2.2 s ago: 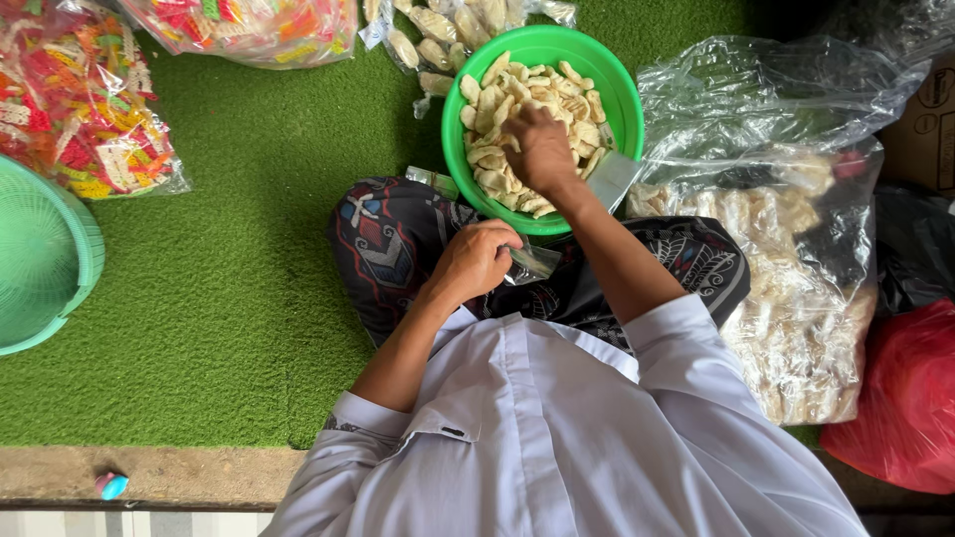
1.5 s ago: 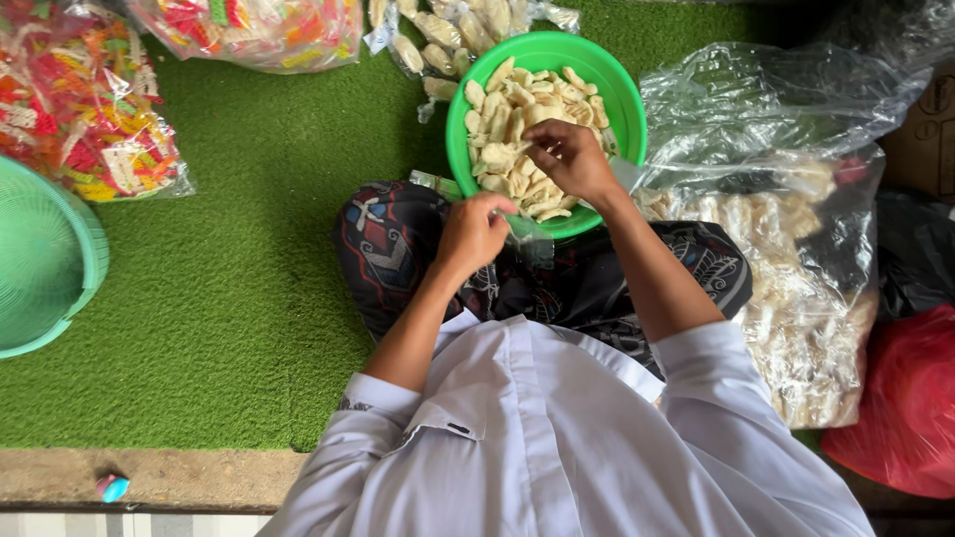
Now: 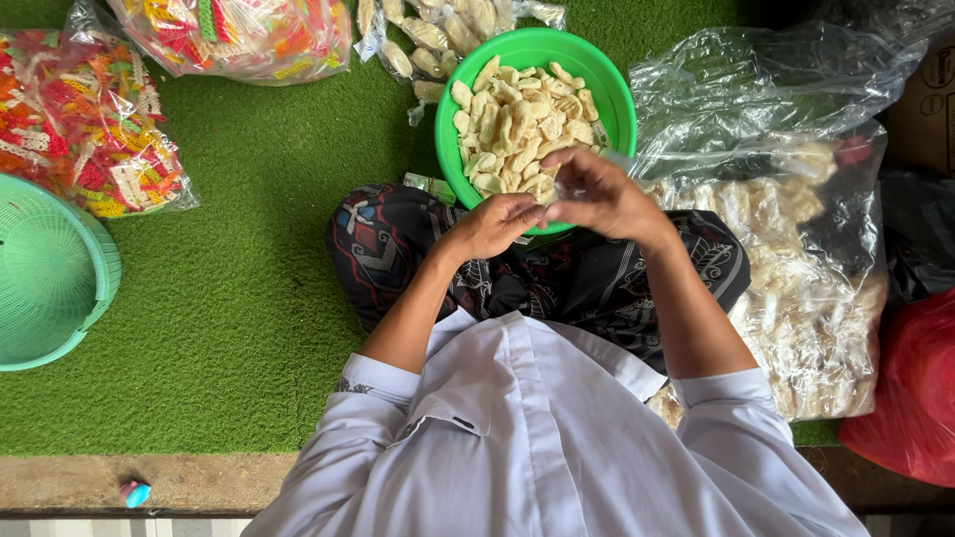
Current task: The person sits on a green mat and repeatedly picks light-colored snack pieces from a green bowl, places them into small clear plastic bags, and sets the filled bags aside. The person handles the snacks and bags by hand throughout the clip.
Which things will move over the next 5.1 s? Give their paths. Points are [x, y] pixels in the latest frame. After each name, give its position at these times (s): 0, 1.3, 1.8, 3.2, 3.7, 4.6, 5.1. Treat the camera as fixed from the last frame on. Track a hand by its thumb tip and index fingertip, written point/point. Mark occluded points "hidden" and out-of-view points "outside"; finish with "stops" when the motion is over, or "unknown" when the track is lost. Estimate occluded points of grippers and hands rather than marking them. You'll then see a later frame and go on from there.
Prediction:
small clear plastic bag: [543, 200] [553, 248] [545, 231] [536, 223] [525, 241] [533, 213] [552, 218]
bunch of pale snack pieces: [546, 189] hidden [547, 239] hidden [522, 255] hidden hidden
left hand: [540, 212]/[543, 226] [555, 252]/[553, 243] [533, 197]/[538, 199] [544, 201]/[543, 203] [531, 207]/[523, 199] [536, 203]/[526, 182] [550, 217]/[551, 208]
right hand: [549, 212]/[545, 180] [558, 233]/[551, 232] [549, 208]/[546, 197] [549, 212]/[555, 206] [536, 222]/[537, 209] [538, 221]/[541, 207] [551, 215]/[548, 214]

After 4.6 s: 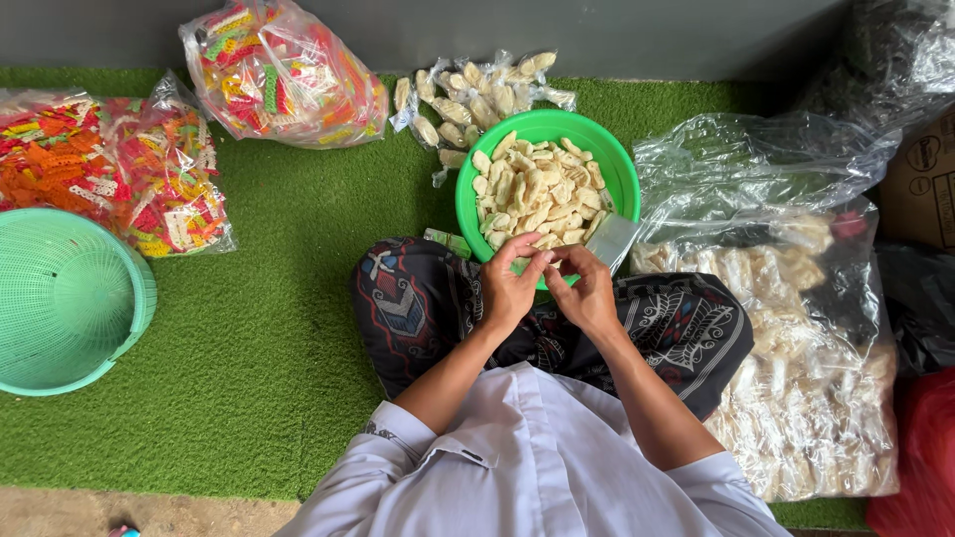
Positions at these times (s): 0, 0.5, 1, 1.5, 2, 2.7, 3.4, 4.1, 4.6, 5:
small clear plastic bag: [545, 264] [562, 269] [554, 265] [547, 285] [544, 302] hidden hidden hidden hidden hidden
small clear plastic bag: hidden hidden hidden hidden hidden hidden hidden [624, 227] [507, 197] [523, 227]
stack of empty clear bags: [612, 240] [612, 240] [612, 240] [612, 240] [612, 240] [612, 240] [622, 235] [646, 220] [616, 232] [637, 236]
left hand: [547, 255]/[538, 236] [560, 266]/[561, 258] [555, 259]/[552, 248] [552, 256]/[550, 244] [548, 261]/[553, 263] [532, 146]/[494, 101] [567, 262]/[563, 241] [619, 249]/[608, 205] [504, 207]/[507, 208] [514, 217]/[508, 206]
right hand: [550, 272]/[553, 259] [562, 267]/[559, 266] [558, 269]/[558, 268] [559, 274]/[561, 271] [555, 273]/[557, 267] [657, 232]/[654, 231] [637, 225]/[647, 214] [664, 220]/[657, 221] [626, 225]/[636, 204] [655, 227]/[666, 228]

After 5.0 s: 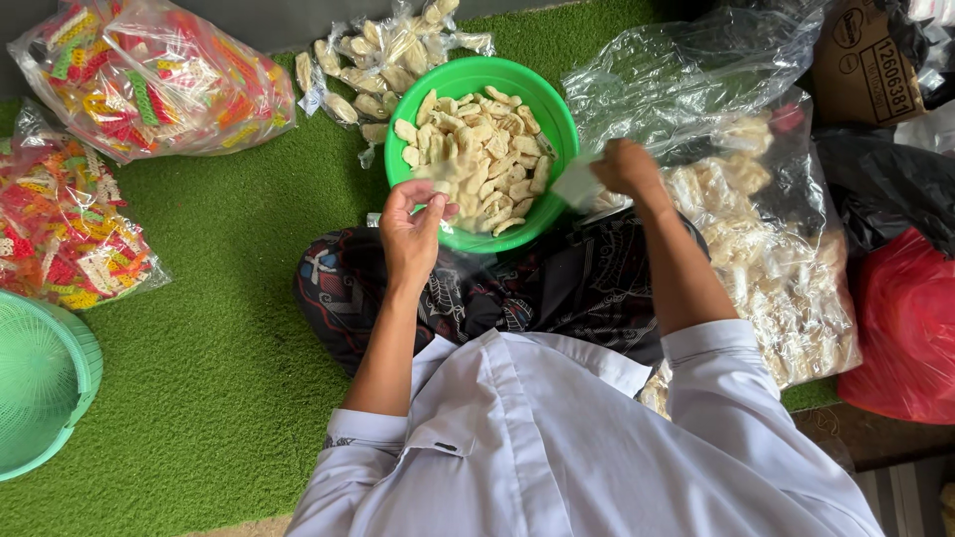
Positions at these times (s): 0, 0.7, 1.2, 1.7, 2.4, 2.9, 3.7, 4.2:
small clear plastic bag: [452, 206] [492, 232] [492, 275] [475, 285] [471, 262] [460, 244] [484, 210] [491, 224]
stack of empty clear bags: [579, 182] [612, 166] stops
bunch of pale snack pieces: hidden hidden hidden hidden hidden [462, 151] [489, 180] [494, 231]
left hand: [440, 198]/[432, 187] [486, 221]/[485, 220] [486, 248]/[488, 260] [463, 262]/[462, 287] [451, 261]/[453, 250] [439, 243]/[445, 235] [482, 211]/[477, 183] [510, 227]/[521, 205]
right hand: [597, 166]/[609, 165] [500, 225]/[504, 231] [500, 254]/[493, 253] [489, 268]/[487, 268] [462, 174]/[484, 165] [449, 188]/[452, 168] [511, 212]/[481, 191] [503, 209]/[497, 209]

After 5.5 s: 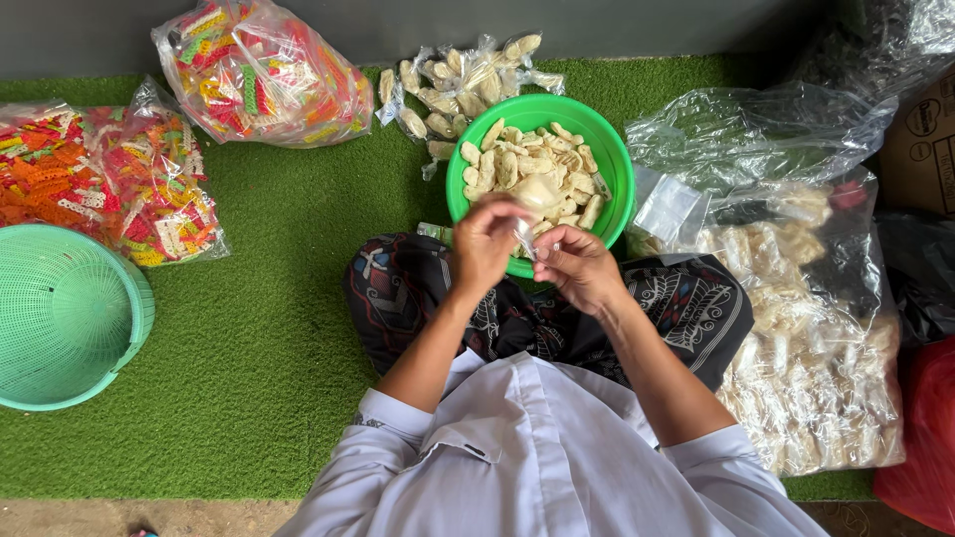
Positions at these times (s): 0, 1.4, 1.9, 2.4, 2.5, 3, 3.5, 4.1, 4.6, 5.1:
small clear plastic bag: [531, 209] [530, 241] [549, 248] [548, 259] [551, 261] [557, 260] hidden hidden hidden hidden
small clear plastic bag: hidden hidden hidden hidden hidden hidden hidden hidden [613, 228] [562, 271]
left hand: [519, 218]/[525, 214] [531, 234]/[532, 222] [548, 257]/[548, 244] [550, 253]/[548, 251] [549, 250]/[542, 251] [554, 274]/[550, 273] [503, 175]/[494, 145] [530, 243]/[532, 230] [599, 230]/[584, 186] [548, 228]/[539, 241]
right hand: [542, 250]/[538, 245] [538, 252]/[542, 227] [556, 251]/[567, 227] [555, 262]/[560, 251] [551, 262]/[556, 253] [575, 245]/[574, 240] [694, 185]/[698, 184] [710, 208]/[703, 176] [621, 211]/[618, 189] [555, 248]/[556, 245]

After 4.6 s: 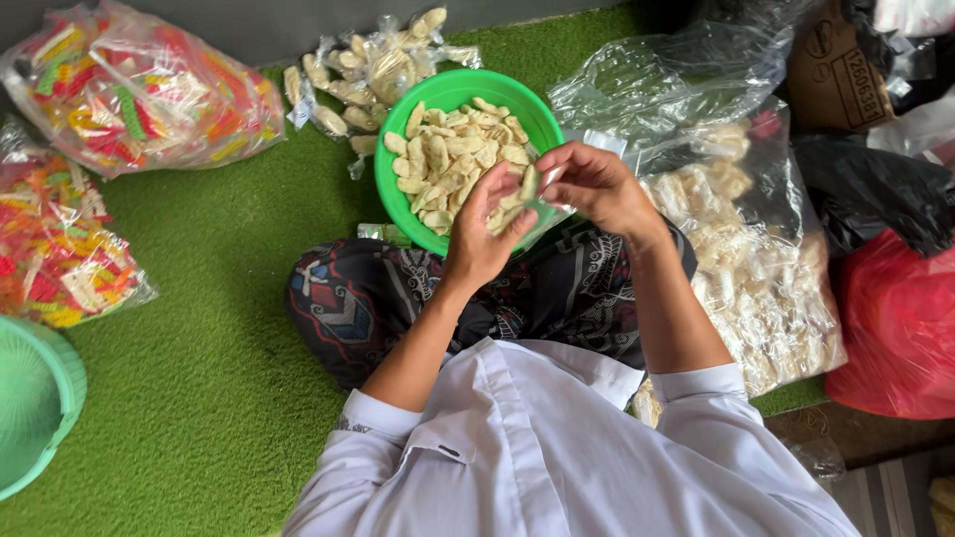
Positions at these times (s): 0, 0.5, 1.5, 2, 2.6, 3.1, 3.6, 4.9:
small clear plastic bag: [543, 209] [502, 260] [489, 272] [489, 296] [476, 300] [479, 296] [459, 224] [463, 213]
bunch of pale snack pieces: hidden hidden hidden hidden hidden hidden [511, 167] [467, 194]
left hand: [529, 215]/[506, 170] [479, 218]/[474, 233] [475, 251]/[477, 254] [468, 276]/[467, 277] [463, 273]/[462, 289] [444, 260]/[445, 293] [441, 236]/[431, 233] [461, 211]/[461, 179]
right hand: [548, 189]/[540, 168] [490, 238]/[491, 235] [492, 255]/[490, 257] [485, 271]/[486, 275] [480, 285]/[479, 284] [491, 275]/[491, 277] [503, 200]/[489, 192] [492, 223]/[459, 211]

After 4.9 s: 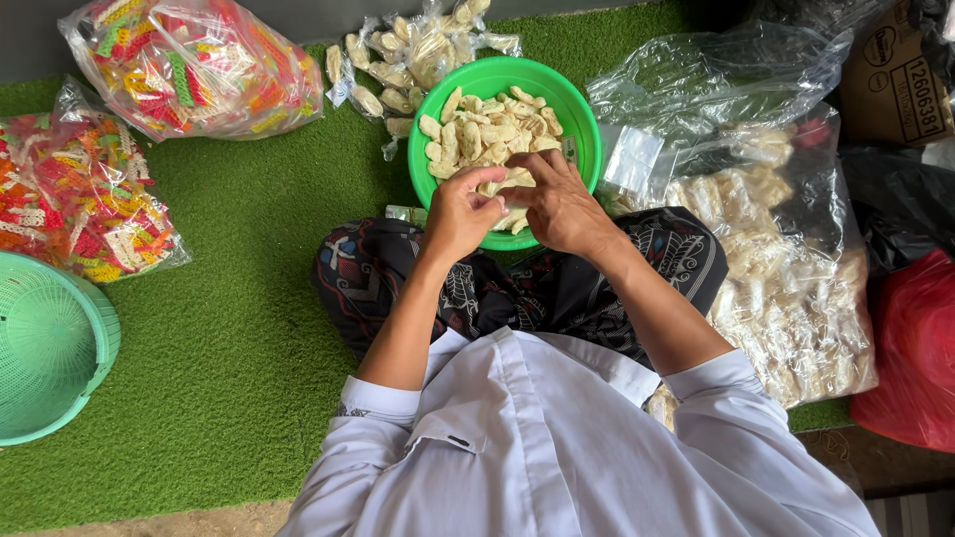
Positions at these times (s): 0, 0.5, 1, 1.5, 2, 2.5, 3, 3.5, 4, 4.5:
small clear plastic bag: [504, 201] [519, 224] [527, 253] [523, 267] [517, 214] [571, 254] [539, 262] [512, 238] [508, 223] [518, 227]
bunch of pale snack pieces: [512, 182] [521, 233] [527, 275] [522, 282] [517, 219] [573, 254] [539, 266] [513, 245] hidden hidden
left hand: [503, 199]/[506, 167] [528, 226]/[533, 208] [539, 240]/[538, 258] [531, 248]/[531, 263] [496, 207]/[495, 200] [553, 274]/[554, 266] [535, 259]/[529, 257] [502, 216]/[512, 211] [508, 212]/[508, 202] [520, 229]/[515, 223]
right hand: [533, 213]/[501, 199] [515, 205]/[510, 194] [522, 185]/[545, 198] [538, 229]/[522, 221] [538, 211]/[528, 198] [542, 260]/[533, 242] [532, 246]/[525, 241] [523, 227]/[514, 212] [512, 238]/[513, 209] [523, 232]/[532, 215]

